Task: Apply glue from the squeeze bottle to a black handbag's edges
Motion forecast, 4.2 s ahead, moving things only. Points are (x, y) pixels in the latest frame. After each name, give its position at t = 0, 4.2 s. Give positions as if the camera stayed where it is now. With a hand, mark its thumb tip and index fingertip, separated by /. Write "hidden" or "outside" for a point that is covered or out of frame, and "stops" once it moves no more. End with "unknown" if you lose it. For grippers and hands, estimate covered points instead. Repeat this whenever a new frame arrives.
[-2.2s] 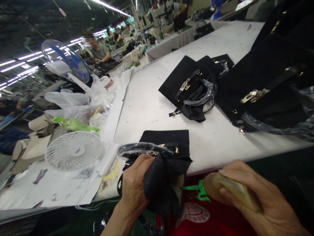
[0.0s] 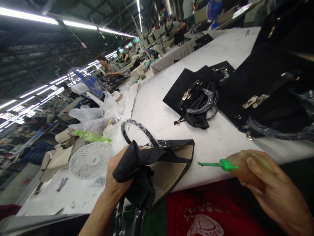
glue squeeze bottle with green nozzle: (245, 167) (137, 112)
right hand: (247, 158)/(244, 152) (147, 86)/(139, 101)

